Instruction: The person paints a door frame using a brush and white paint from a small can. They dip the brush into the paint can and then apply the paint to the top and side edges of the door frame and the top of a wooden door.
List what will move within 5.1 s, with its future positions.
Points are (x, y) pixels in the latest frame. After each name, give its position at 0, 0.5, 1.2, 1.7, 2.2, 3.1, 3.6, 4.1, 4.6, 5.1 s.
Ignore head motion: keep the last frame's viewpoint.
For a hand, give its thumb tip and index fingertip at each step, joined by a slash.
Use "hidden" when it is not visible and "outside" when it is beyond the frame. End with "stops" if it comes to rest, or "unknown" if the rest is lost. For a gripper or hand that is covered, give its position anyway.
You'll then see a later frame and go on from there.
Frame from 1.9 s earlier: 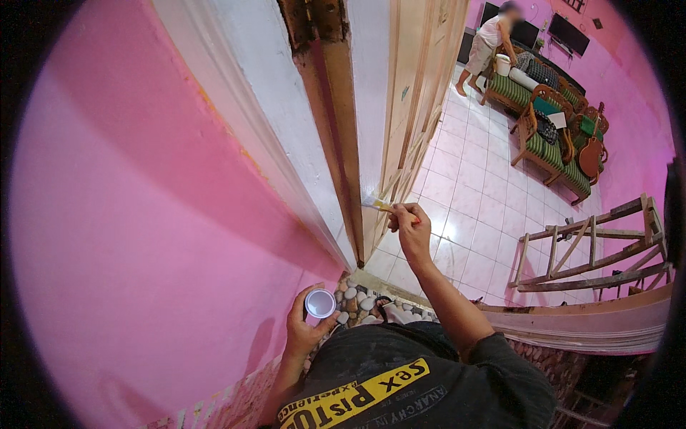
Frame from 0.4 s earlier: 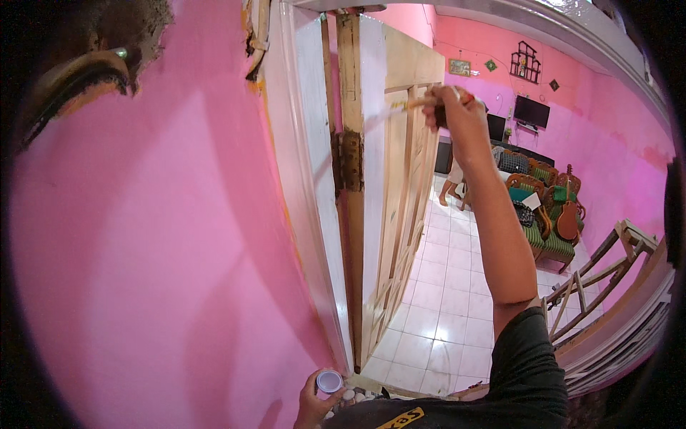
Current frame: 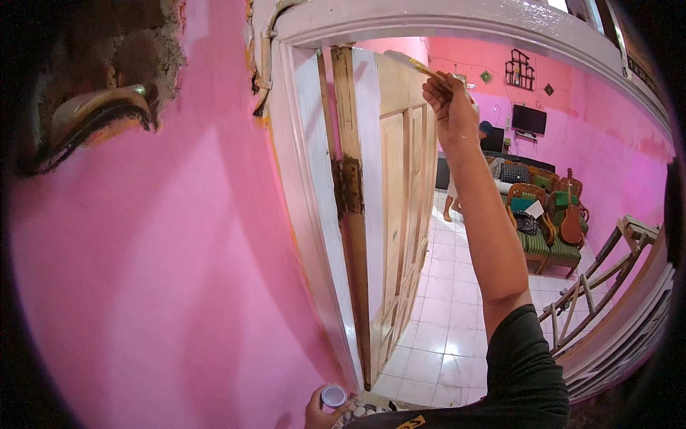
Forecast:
paintbrush with wooden handle: (424, 71) (426, 82) (433, 72) (426, 94) (410, 123) (411, 332) (385, 331) (385, 333) stops
small can of white paint: (333, 398) (331, 399) (334, 394) (334, 392) (334, 391) (332, 410) (347, 411) (358, 404) (363, 404) (363, 407)
left hand: (352, 404)/(331, 384) (350, 405)/(332, 387) (352, 400)/(333, 382) (352, 399)/(334, 380) (351, 399)/(334, 381) (349, 413)/(328, 398) (364, 412)/(341, 399) (376, 405)/(350, 392) stops
right hand: (451, 74)/(437, 73) (447, 86)/(435, 87) (450, 81)/(438, 80) (446, 102)/(434, 101) (431, 126)/(419, 124) (423, 330)/(416, 331) (391, 331)/(387, 330) (391, 333)/(386, 332) stops

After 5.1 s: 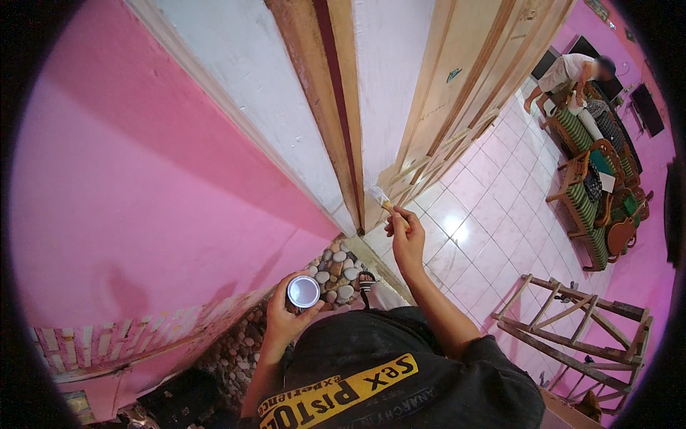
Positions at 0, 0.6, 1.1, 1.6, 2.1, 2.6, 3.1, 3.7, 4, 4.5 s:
paintbrush with wooden handle: (389, 208) (393, 188) (403, 207) (398, 180) (399, 177) (403, 172) (407, 175) (400, 186) (427, 193) (413, 273)
small can of white paint: (303, 293) (299, 291) (294, 292) (289, 298) (278, 299) (272, 302) (270, 302) (284, 299) (293, 297) (314, 293)
left hand: (321, 303)/(302, 273) (316, 301)/(298, 272) (314, 303)/(294, 273) (309, 307)/(289, 278) (299, 310)/(278, 281) (292, 313)/(272, 284) (291, 312)/(271, 284) (301, 309)/(283, 281) (312, 308)/(295, 278) (326, 310)/(322, 275)
right hand: (395, 213)/(391, 207) (400, 195)/(396, 190) (410, 216)/(408, 208) (403, 195)/(403, 184) (406, 189)/(407, 180) (411, 186)/(411, 177) (414, 188)/(415, 181) (409, 198)/(407, 189) (431, 211)/(435, 202) (422, 283)/(421, 277)

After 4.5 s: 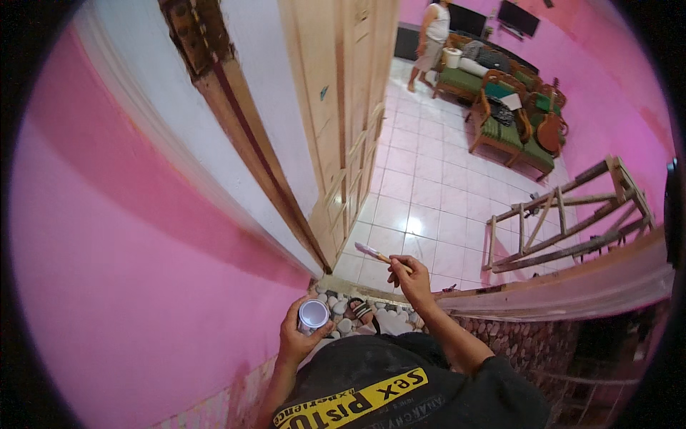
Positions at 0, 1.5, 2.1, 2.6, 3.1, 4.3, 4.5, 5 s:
paintbrush with wooden handle: (383, 258) outside (481, 422) (507, 393) (515, 380) (567, 380) (561, 382) (556, 389)
small can of white paint: (313, 315) (389, 406) (426, 412) (455, 385) (457, 364) (540, 365) (533, 370) (504, 381)
left hand: (331, 324)/(311, 297) (391, 415)/(400, 396) (423, 423)/(434, 403) (452, 400)/(466, 372) (455, 379)/(463, 352) (538, 378)/(545, 355) (529, 382)/(539, 360) (503, 392)/(509, 369)
right hand: (395, 261)/(391, 258) outside outside/(478, 425) (509, 407)/(508, 398) (521, 392)/(518, 383) (569, 393)/(565, 387) (569, 393)/(563, 387) (563, 398)/(559, 393)

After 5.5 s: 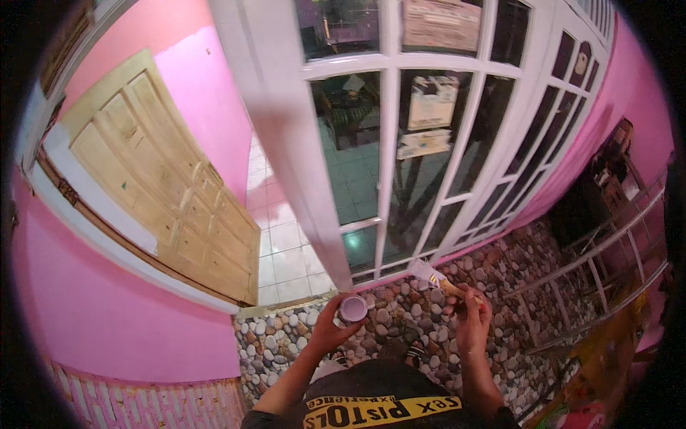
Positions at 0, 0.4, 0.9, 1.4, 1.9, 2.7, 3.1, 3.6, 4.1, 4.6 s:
paintbrush with wooden handle: (448, 286) (501, 269) (506, 255) (500, 246) (494, 259) (494, 274) (488, 269) (483, 262) (472, 260) (449, 250)
small can of white paint: (353, 310) (411, 282) (425, 252) (414, 240) (408, 261) (422, 283) (419, 284) (417, 286) (409, 287) (379, 297)
left hand: (365, 322)/(352, 296) (421, 294)/(411, 264) (431, 266)/(422, 233) (424, 254)/(410, 221) (419, 274)/(405, 245) (432, 295)/(420, 269) (434, 295)/(416, 270) (434, 296)/(413, 273) (424, 295)/(402, 274) (395, 305)/(370, 287)
right hand: (474, 292)/(463, 289) (525, 272)/(514, 269) (530, 255)/(521, 255) (524, 248)/(516, 248) (517, 262)/(509, 262) (515, 278)/(506, 277) (512, 269)/(505, 271) (502, 261)/(502, 268) (489, 260)/(490, 265) (473, 244)/(464, 245)

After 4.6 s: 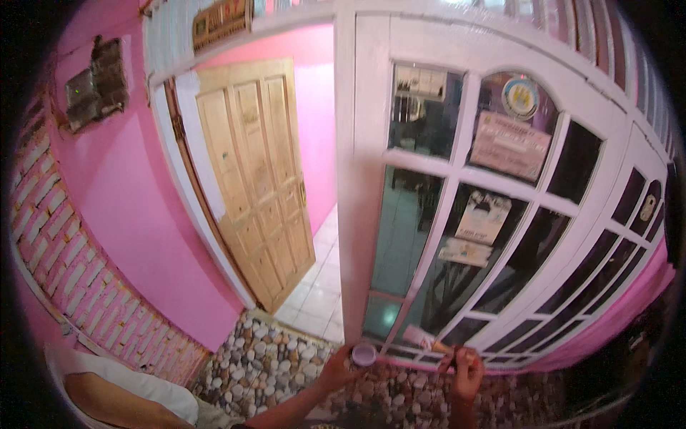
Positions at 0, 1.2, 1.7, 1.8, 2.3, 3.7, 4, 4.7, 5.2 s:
paintbrush with wooden handle: (439, 347) (264, 272) (263, 268) (265, 269) (295, 270) (373, 102) (377, 19) outside outside
small can of white paint: (363, 355) (265, 289) (266, 286) (267, 286) (269, 284) (286, 276) (284, 281) (277, 292) (277, 292)
left hand: (371, 369)/(362, 344) (273, 302)/(262, 275) (276, 297)/(262, 272) (278, 297)/(262, 272) (281, 294)/(267, 271) (297, 287)/(286, 266) (294, 291)/(284, 271) (288, 299)/(279, 280) (288, 301)/(279, 281)
right hand: (462, 353)/(455, 351) (265, 265)/(272, 267) (263, 261)/(270, 263) (266, 262)/(272, 262) (314, 252)/(311, 259) (405, 103)/(396, 102) (407, 16)/(402, 18) outside outside

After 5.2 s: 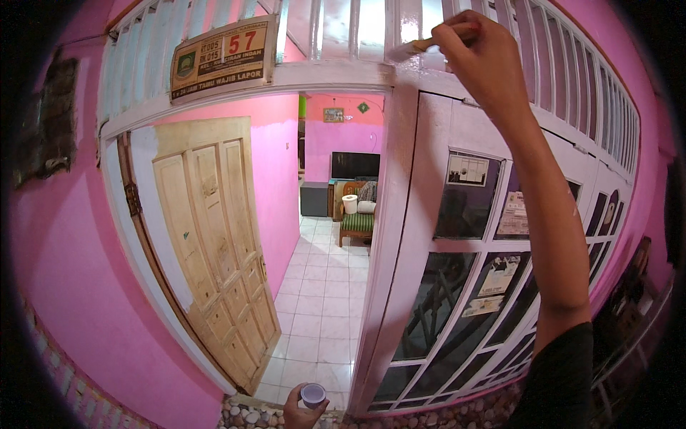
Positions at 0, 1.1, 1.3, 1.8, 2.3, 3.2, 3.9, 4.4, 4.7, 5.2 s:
paintbrush with wooden handle: (426, 44) (461, 64) (465, 54) (449, 63) (469, 121) (331, 363) (249, 336) (115, 117) (127, 95) (129, 95)
small can of white paint: (313, 395) (321, 392) (321, 393) (320, 394) (311, 400) (293, 415) (252, 428) (200, 418) (172, 400) (166, 386)
left hand: (330, 401)/(310, 383) (335, 398)/(317, 380) (336, 399)/(318, 380) (335, 399)/(316, 382) (326, 405)/(305, 390) (310, 421)/(286, 406) outside/(246, 419) (212, 420)/(192, 409) (183, 402)/(165, 393) (175, 387)/(162, 379)
right hand: (437, 30)/(442, 30) (474, 53)/(480, 53) (480, 45)/(480, 46) (472, 64)/(469, 62) (501, 134)/(495, 129) (353, 357)/(348, 358) (263, 335)/(266, 337) (114, 115)/(125, 111) (120, 84)/(132, 81) (126, 80)/(134, 82)

